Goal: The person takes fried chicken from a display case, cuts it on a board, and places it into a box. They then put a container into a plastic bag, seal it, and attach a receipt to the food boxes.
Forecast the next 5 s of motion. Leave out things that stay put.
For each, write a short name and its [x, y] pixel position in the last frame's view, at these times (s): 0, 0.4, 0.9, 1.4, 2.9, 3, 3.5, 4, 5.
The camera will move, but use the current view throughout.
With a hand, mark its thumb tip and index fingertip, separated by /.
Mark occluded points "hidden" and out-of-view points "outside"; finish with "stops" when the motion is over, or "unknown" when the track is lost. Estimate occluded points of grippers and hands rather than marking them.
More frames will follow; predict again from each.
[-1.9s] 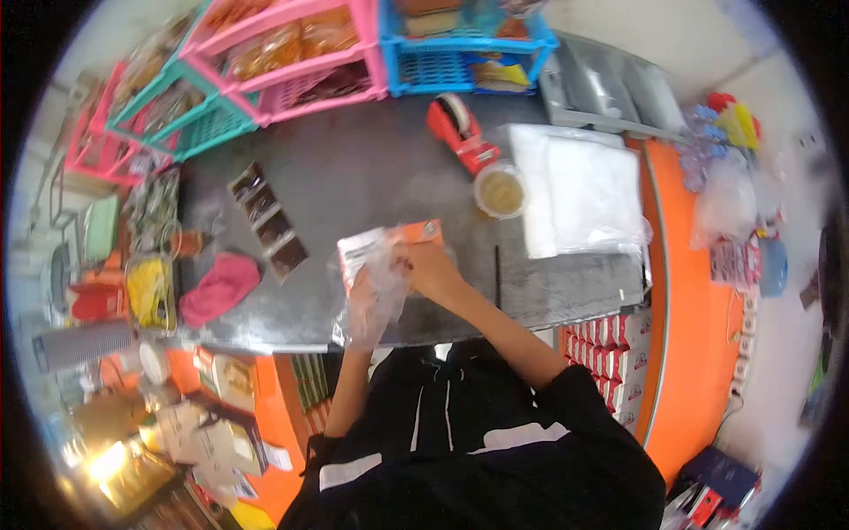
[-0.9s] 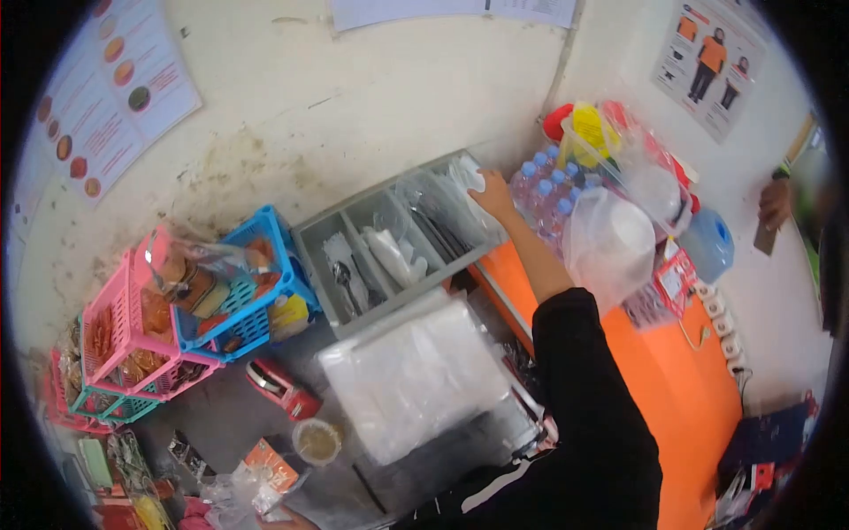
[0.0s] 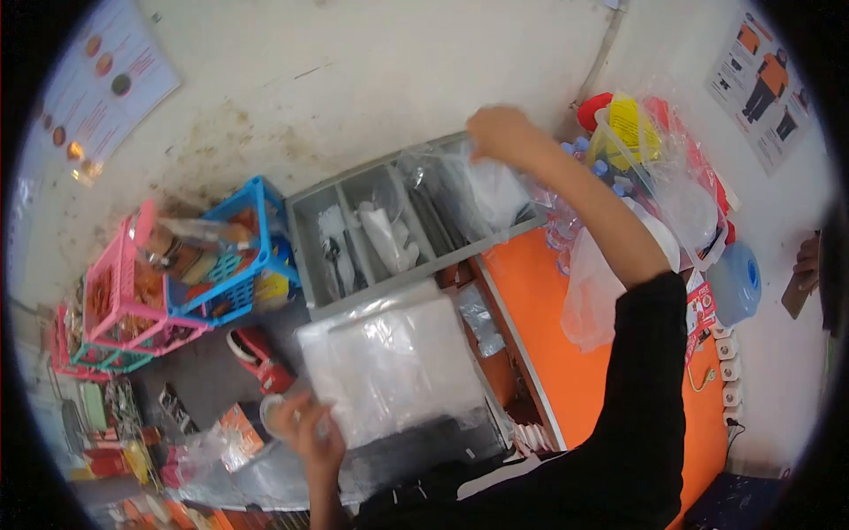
sealed plastic drink cup: [275, 413] [275, 413] [275, 413] [275, 413] [275, 413] [275, 413] [275, 413] [275, 413] [272, 494]
clear plastic cup bag: [494, 192] [372, 460] [296, 529] [281, 528] [263, 528] [258, 520] [275, 514] [296, 488] [281, 490]
left hand: [324, 412]/[311, 400] [367, 473]/[371, 454] [281, 519]/[290, 518] [257, 510]/[253, 508] [255, 522]/[238, 517] [244, 521]/[229, 517] [261, 514]/[254, 517] [287, 500]/[280, 499] [290, 491]/[291, 488]
right hand: [473, 165]/[484, 143] [392, 452]/[380, 425] [303, 514]/[314, 510] [291, 529]/[294, 527] [274, 522]/[265, 519] [278, 508]/[272, 506] [276, 495]/[285, 493] [280, 475]/[271, 445] [287, 501]/[257, 475]

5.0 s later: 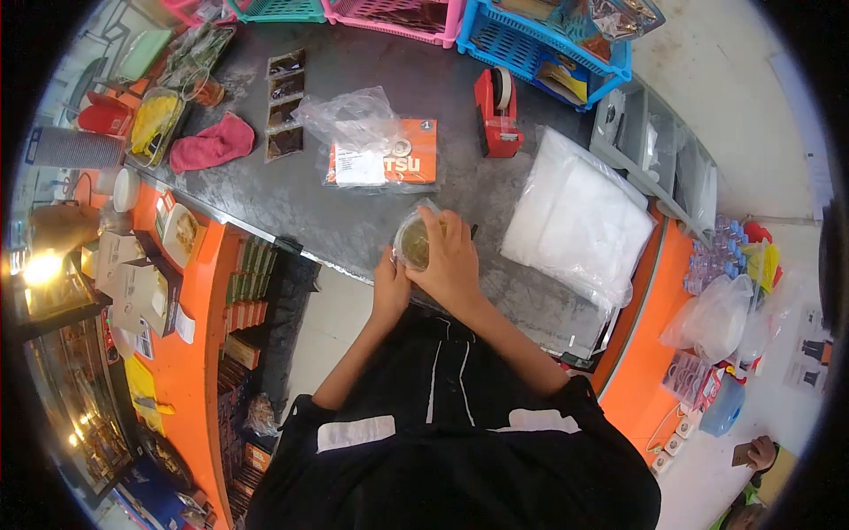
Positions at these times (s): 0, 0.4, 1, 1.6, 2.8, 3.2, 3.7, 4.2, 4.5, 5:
sealed plastic drink cup: [418, 244] [436, 247] [436, 247] [436, 247] [436, 247] [436, 247] [436, 247] [436, 247] [436, 247] [428, 244]
clear plastic cup bag: [409, 246] [428, 242] [445, 239] [436, 236] [444, 255] [437, 243] [434, 247] [438, 245] [435, 247] [427, 240]
left hand: [405, 256]/[403, 252] [391, 242]/[391, 247] [417, 249]/[408, 247] [450, 232]/[446, 231] [438, 257]/[433, 243] [404, 263]/[403, 260] [417, 249]/[420, 247] [421, 232]/[421, 236] [374, 244]/[393, 230] [388, 216]/[396, 198]
right hand: [413, 265]/[427, 208] [455, 246]/[455, 247] [486, 235]/[484, 200] [451, 237]/[446, 227] [455, 247]/[452, 233] [479, 224]/[483, 208] [445, 229]/[454, 235] [446, 250]/[452, 254] [469, 223]/[463, 230] [436, 244]/[437, 236]

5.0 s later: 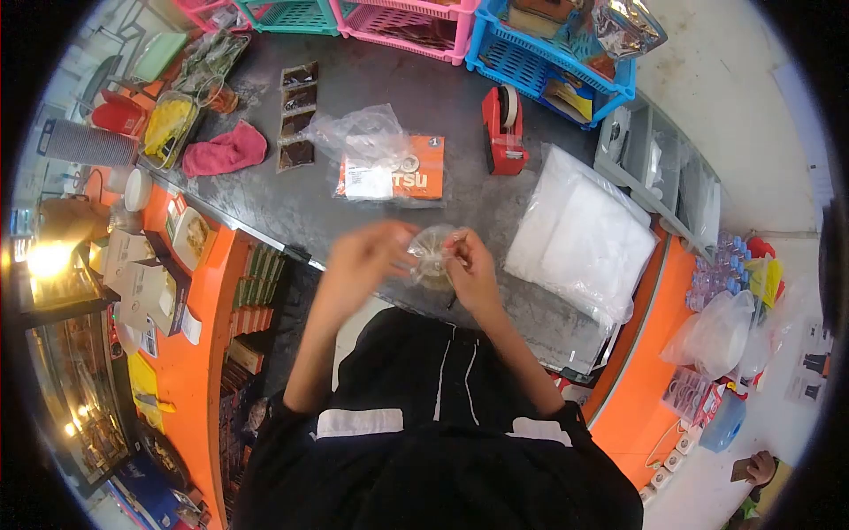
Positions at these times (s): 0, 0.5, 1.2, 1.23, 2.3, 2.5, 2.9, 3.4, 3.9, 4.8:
orange food box in a plastic bag: [391, 168] [392, 167] [385, 201] [382, 207] [393, 230] [390, 230] [387, 219] [353, 237] [348, 250] [338, 252]
sealed plastic drink cup: [432, 258] [438, 251] [456, 236] [462, 230] [420, 269] [414, 265] [406, 256] [386, 281] [383, 279] [361, 288]
clear plastic cup bag: [431, 254] [438, 248] [454, 234] [459, 228] [414, 264] [407, 261] [400, 249] [383, 273] [382, 272] [358, 282]
thin white cable tie: hidden hidden hidden hidden hidden hidden hidden hidden [392, 244] [387, 280]
left hand: [394, 231]/[402, 214] [316, 130]/[331, 120] [350, 164]/[359, 157] [355, 178]/[364, 169] [357, 276]/[352, 251] [346, 268]/[349, 260] [355, 243]/[357, 249] [356, 242]/[379, 249] [365, 247]/[386, 251] [321, 252]/[357, 246]
right hand: [440, 259]/[441, 251] [444, 242]/[443, 238] [445, 235]/[430, 244] [444, 237]/[428, 241] [627, 106]/[628, 107] [622, 101]/[622, 105] [634, 114]/[631, 113] [389, 256]/[388, 252] [390, 246]/[401, 222] [396, 269]/[379, 264]

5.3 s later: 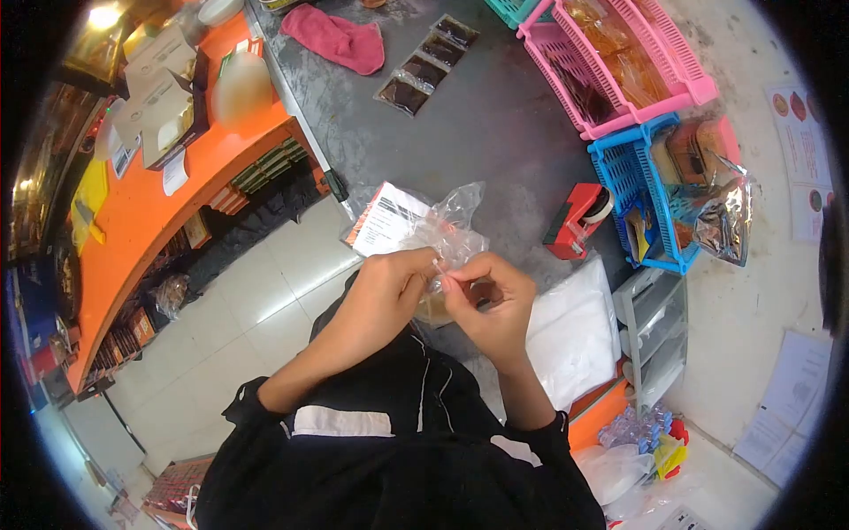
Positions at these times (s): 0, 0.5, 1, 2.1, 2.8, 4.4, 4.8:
orange food box in a plastic bag: [401, 231] [387, 230] [371, 227] [381, 222] [370, 225] outside outside
sealed plastic drink cup: [436, 303] [438, 307] hidden [434, 304] hidden outside outside
clear plastic cup bag: [436, 298] hidden hidden hidden hidden outside outside
thin white cable tie: [442, 274] [443, 279] [445, 295] [434, 270] [460, 272] hidden hidden
left hand: [427, 274]/[426, 274] [430, 284]/[434, 280] [430, 293]/[435, 283] [427, 288]/[428, 278] [447, 285]/[442, 278] outside outside
right hand: [443, 282]/[451, 276] [443, 289]/[455, 289] [448, 295]/[461, 294] [436, 281]/[443, 280] [470, 242]/[470, 240] outside outside

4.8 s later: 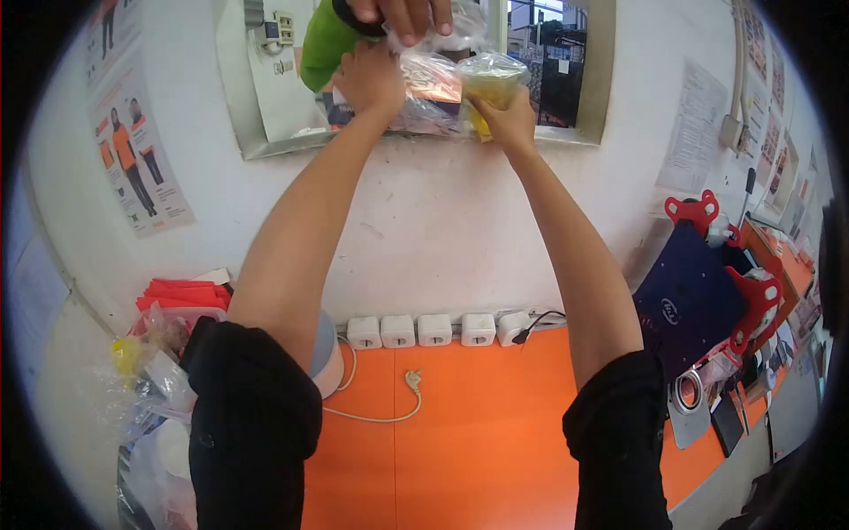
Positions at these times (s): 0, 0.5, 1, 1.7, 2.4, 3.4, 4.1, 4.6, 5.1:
left hand: [394, 55]/[386, 50] [364, 473]/[359, 436] unknown
right hand: [471, 93]/[511, 86] [479, 331]/[498, 291] unknown

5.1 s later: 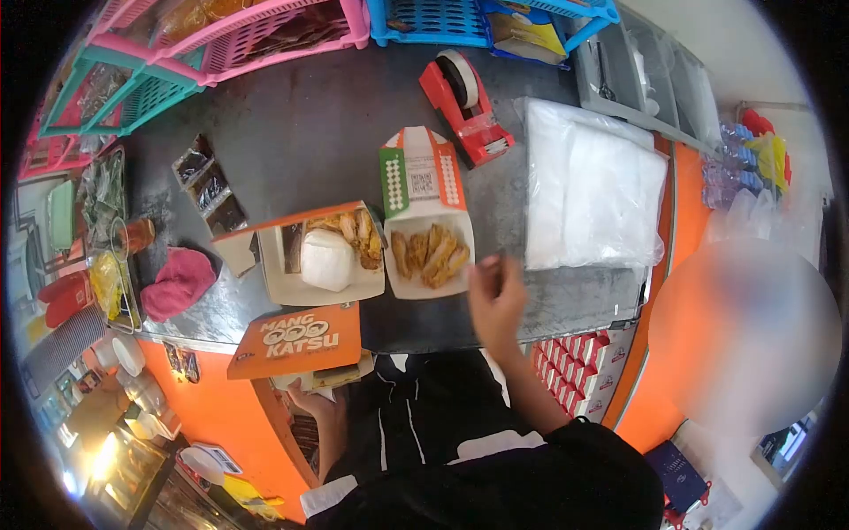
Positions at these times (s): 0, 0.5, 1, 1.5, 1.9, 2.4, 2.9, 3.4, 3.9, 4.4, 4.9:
orange meal box with rice and chicken: [308, 351] [328, 308] [339, 320] stops
yellow-handled knife: [261, 501] [261, 501] [261, 501] [261, 501] [257, 500] [236, 492] [239, 487] [239, 487] [239, 487] [239, 487] hidden
clear disposable glove: [264, 509] [264, 509] [264, 509] [264, 509] [257, 506] [250, 518] [247, 512] [260, 446] [491, 379] [510, 394] [481, 319]
left hand: [296, 377]/[302, 359] [318, 343]/[318, 330] [315, 370]/[284, 354] [255, 495]/[242, 501] [262, 514]/[253, 511] [261, 527]/[256, 526] [252, 506]/[250, 508] [293, 479]/[273, 481] [477, 464]/[500, 462] [509, 473]/[523, 469] [372, 412]/[372, 406]
right hand: [471, 271]/[484, 262] [487, 269]/[488, 261] [496, 268]/[500, 244] [243, 464]/[235, 458] [276, 507]/[262, 505] [258, 511]/[246, 507] [255, 502]/[257, 502] [291, 447]/[282, 446] [524, 408]/[512, 365] [561, 418]/[523, 382] [456, 294]/[471, 295]

